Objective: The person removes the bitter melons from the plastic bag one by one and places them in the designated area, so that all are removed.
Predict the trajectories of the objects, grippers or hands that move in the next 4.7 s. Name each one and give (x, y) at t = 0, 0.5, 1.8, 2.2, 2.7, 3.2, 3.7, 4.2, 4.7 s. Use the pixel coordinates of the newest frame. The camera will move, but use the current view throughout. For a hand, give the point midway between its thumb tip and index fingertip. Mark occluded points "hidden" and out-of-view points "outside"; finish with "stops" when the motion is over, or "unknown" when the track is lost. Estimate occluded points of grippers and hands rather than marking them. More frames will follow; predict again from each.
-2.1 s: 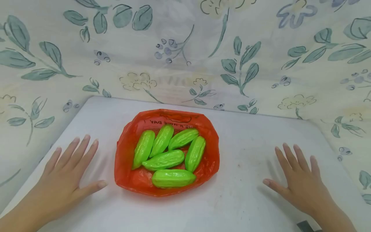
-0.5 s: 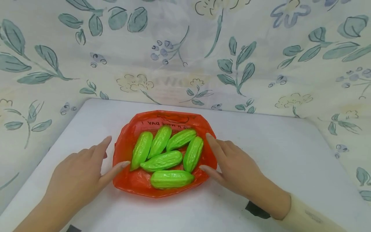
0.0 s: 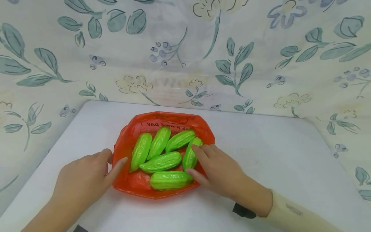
green bitter melon: (191, 153) (191, 152) (189, 150) (188, 151) (190, 150) (192, 150) (198, 147) (214, 147) (226, 145)
right hand: (180, 158) (179, 161) (181, 154) (179, 155) (184, 153) (185, 152) (191, 151) (206, 152) (217, 149)

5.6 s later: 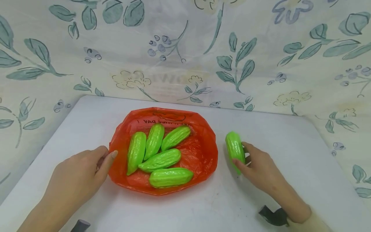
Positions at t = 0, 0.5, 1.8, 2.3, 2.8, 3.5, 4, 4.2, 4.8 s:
green bitter melon: (235, 151) (234, 153) (229, 152) (227, 152) stops
right hand: (226, 152) (225, 153) (220, 152) (219, 153) (220, 148) (205, 149) (183, 159) (175, 163) (167, 179)

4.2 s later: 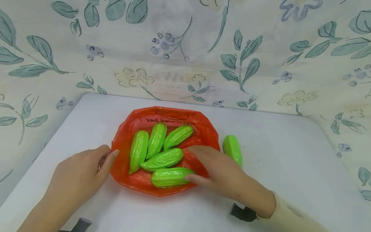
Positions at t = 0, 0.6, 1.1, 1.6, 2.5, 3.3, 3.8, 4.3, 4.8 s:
green bitter melon: (173, 177) (172, 178) (171, 178) (172, 178) (173, 179) (174, 174) (182, 169) (192, 166) (199, 164)
right hand: (178, 163) (170, 178) (167, 181) (167, 180) (167, 180) (168, 174) (175, 168) (185, 168) (192, 167)

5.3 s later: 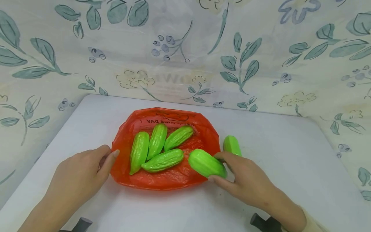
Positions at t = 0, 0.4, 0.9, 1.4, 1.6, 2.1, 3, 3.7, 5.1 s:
green bitter melon: (207, 164) (214, 163) (225, 162) (237, 159) (241, 157) (250, 153) (251, 153) (250, 154) (248, 154)
right hand: (201, 168) (208, 166) (217, 165) (228, 163) (232, 159) (240, 153) (242, 151) stops

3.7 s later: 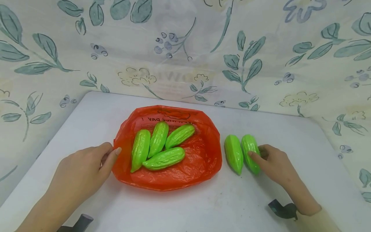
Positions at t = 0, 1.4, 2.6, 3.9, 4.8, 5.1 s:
green bitter melon: (165, 159) (165, 159) (165, 159) (174, 157) (188, 154) (189, 156)
right hand: (242, 150) (241, 149) (194, 154) (152, 181) (177, 171) (182, 161)

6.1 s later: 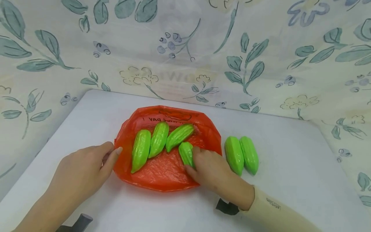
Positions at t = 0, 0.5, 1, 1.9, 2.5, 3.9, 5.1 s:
green bitter melon: (187, 157) (185, 157) (183, 158) (183, 165) (187, 159) (242, 152) (274, 154)
right hand: (181, 163) (179, 163) (177, 162) (178, 167) (182, 161) (235, 154) (266, 152)

